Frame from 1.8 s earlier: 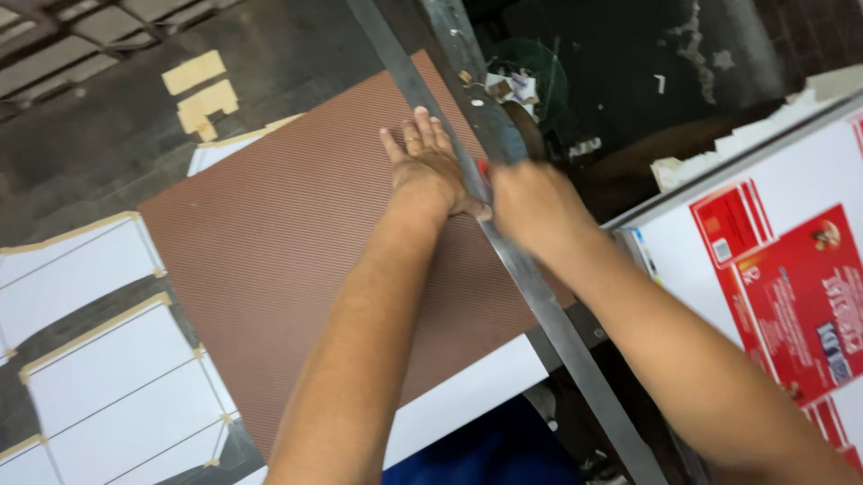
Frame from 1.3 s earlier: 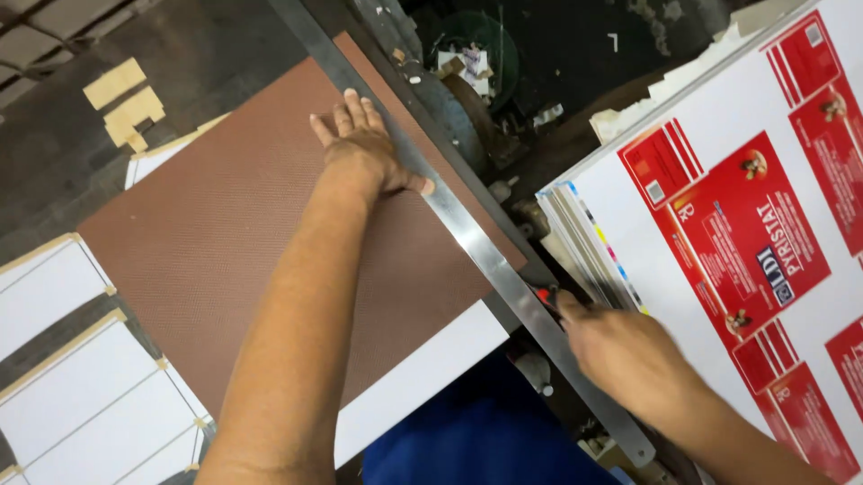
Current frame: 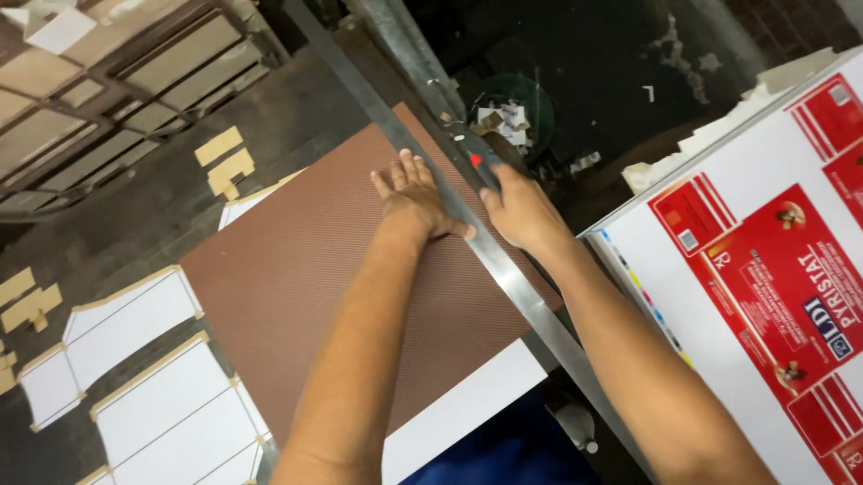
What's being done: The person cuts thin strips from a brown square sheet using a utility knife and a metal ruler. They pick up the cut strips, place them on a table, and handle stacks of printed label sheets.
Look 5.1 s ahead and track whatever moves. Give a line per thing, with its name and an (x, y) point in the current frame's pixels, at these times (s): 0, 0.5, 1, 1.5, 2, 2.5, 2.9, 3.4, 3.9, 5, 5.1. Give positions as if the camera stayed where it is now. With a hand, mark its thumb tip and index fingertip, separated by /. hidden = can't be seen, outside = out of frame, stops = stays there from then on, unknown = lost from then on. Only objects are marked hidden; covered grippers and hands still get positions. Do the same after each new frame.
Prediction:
long metal ruler: (488, 251) (488, 251) (488, 251) (488, 251) (488, 251) (488, 251) (488, 251) (488, 251) (495, 286) outside outside
red and black utility knife: (483, 168) (422, 141) (420, 140) (437, 161) (531, 278) (541, 245) (538, 244) (789, 352) (579, 428) outside outside
long thin brown strip: hidden hidden hidden hidden hidden (463, 192) (471, 187) (741, 195) (748, 277) stops
left hand: (473, 241)/(417, 159) (475, 241)/(421, 152) (476, 243)/(417, 161) (475, 242)/(422, 159) (477, 241)/(423, 162) (471, 245)/(418, 157) (467, 242)/(414, 160) (457, 250)/(405, 165) (474, 290)/(430, 239) (466, 386)/(434, 344) (483, 361)/(461, 318)
right hand: (482, 194)/(492, 173) (425, 150)/(435, 149) (427, 154)/(436, 152) (452, 181)/(455, 172) (560, 309)/(549, 270) (531, 275)/(556, 242) (536, 269)/(552, 260) (765, 356)/(788, 343) (569, 458)/(599, 412) outside outside

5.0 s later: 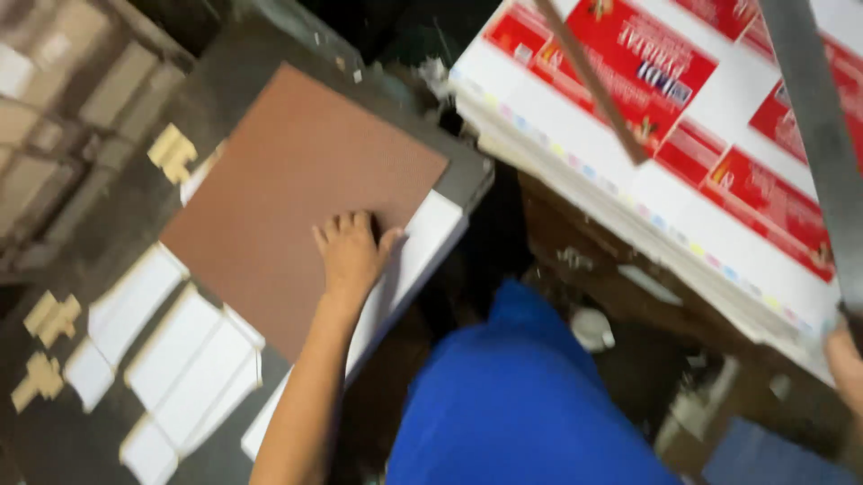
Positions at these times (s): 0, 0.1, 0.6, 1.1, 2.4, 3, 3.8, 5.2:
long metal ruler: (817, 121) (811, 105) (729, 91) (731, 52) hidden hidden hidden hidden
red and black utility knife: (854, 323) (845, 319) (801, 279) (661, 121) (546, 163) (703, 68) hidden hidden
brown square sheet: (302, 205) (302, 205) (291, 203) (297, 214) (300, 232) stops
long thin brown strip: (583, 67) (583, 67) (583, 67) (577, 48) (546, 56) (450, 115) (372, 119) outside
left hand: (401, 236)/(369, 216) (407, 210)/(381, 185) (442, 180)/(424, 142) (450, 194)/(435, 167) (493, 209)/(486, 194) (366, 247)/(367, 234) (317, 232)/(326, 223) outside
right hand: (821, 334)/(822, 335) (812, 320)/(815, 322) (786, 285)/(802, 264) (643, 134)/(673, 114) (515, 165)/(522, 150) (681, 81)/(710, 70) (535, 158)/(531, 113) outside

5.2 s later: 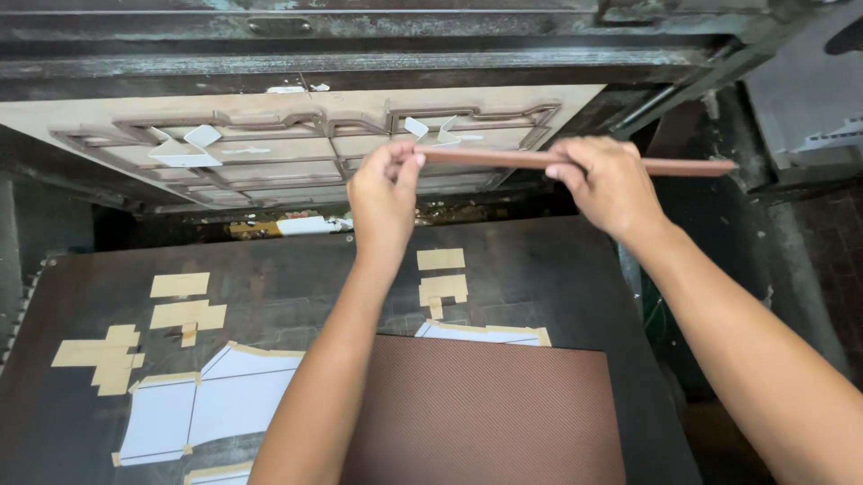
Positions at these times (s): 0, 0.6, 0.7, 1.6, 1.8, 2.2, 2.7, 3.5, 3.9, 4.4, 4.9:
long thin brown strip: (573, 162) (551, 140) (554, 141) (773, 447) outside outside (620, 308) (526, 200) (500, 197) (498, 197) (511, 179)
left hand: (417, 158)/(409, 147) (402, 138)/(399, 128) (406, 140)/(401, 130) outside/(551, 472) outside outside/(561, 466) (500, 342)/(496, 329) (475, 324)/(462, 309) stops
right hand: (550, 170)/(558, 156) (531, 148)/(535, 132) (533, 148)/(536, 133) (734, 448)/(724, 426) outside outside/(666, 466) (588, 298)/(592, 290) (497, 200)/(492, 191) (471, 196)/(473, 195) stops

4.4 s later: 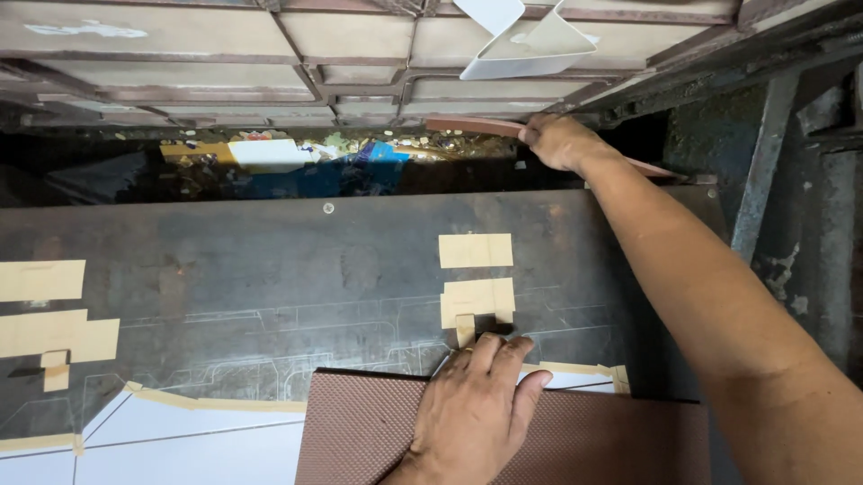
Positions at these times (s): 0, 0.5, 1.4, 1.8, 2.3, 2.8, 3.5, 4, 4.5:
long thin brown strip: (560, 140) (600, 121) outside outside outside outside outside outside outside
left hand: (544, 380)/(521, 343) (547, 369)/(525, 337) outside outside outside outside outside outside outside
right hand: (519, 131)/(529, 127) (526, 137)/(539, 138) outside outside outside outside outside outside outside

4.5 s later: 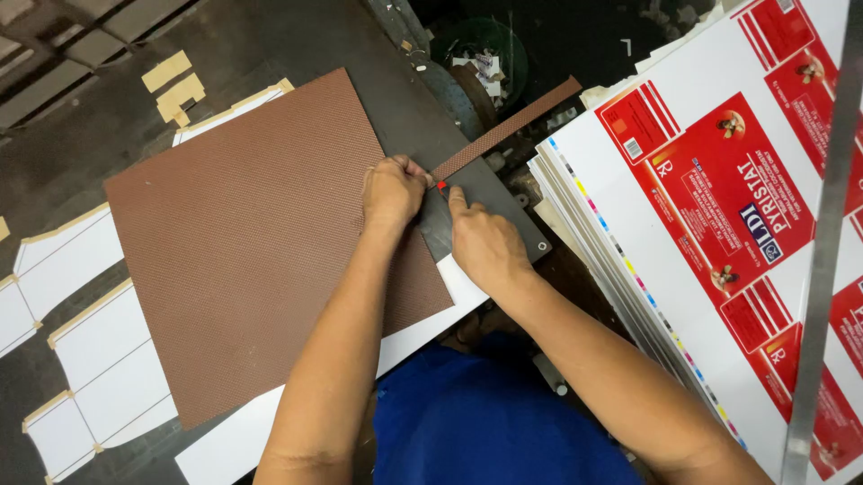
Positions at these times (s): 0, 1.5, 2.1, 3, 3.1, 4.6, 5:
red and black utility knife: (445, 191) (449, 193) (472, 140) (546, 246) (657, 314) hidden hidden
long thin brown strip: (488, 140) (501, 127) (505, 132) (751, 79) (846, 191) hidden hidden
short thin brown strip: hidden hidden hidden (364, 316) hidden (304, 361) (150, 471)
left hand: (429, 177)/(420, 181) (425, 174)/(436, 167) (435, 189)/(437, 167) (381, 233)/(384, 220) (434, 249)/(433, 231) (288, 374)/(224, 384) outside
right hand: (462, 223)/(463, 189) (473, 233)/(465, 194) (478, 172)/(483, 140) (594, 237)/(579, 217) (704, 302)/(699, 281) unknown

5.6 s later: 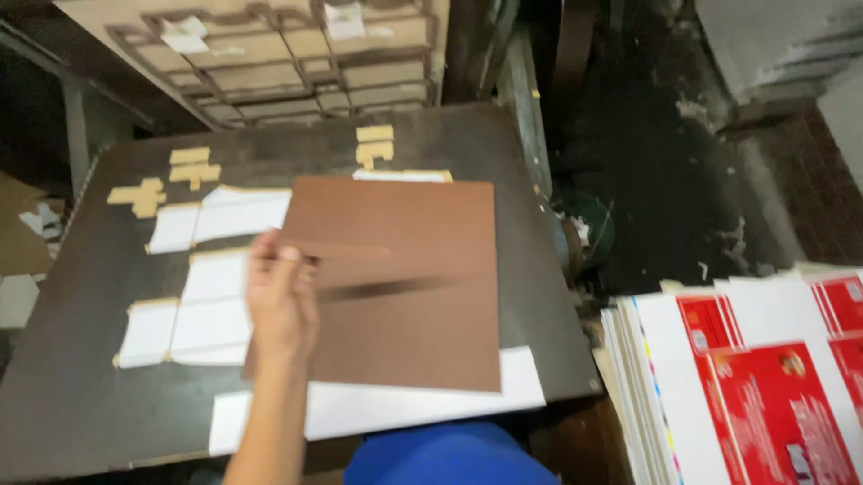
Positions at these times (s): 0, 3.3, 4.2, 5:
left hand: (293, 253)/(275, 233) outside outside outside
right hand: (766, 423)/(779, 395) (458, 357)/(457, 331) (304, 411)/(299, 399) outside/(197, 475)

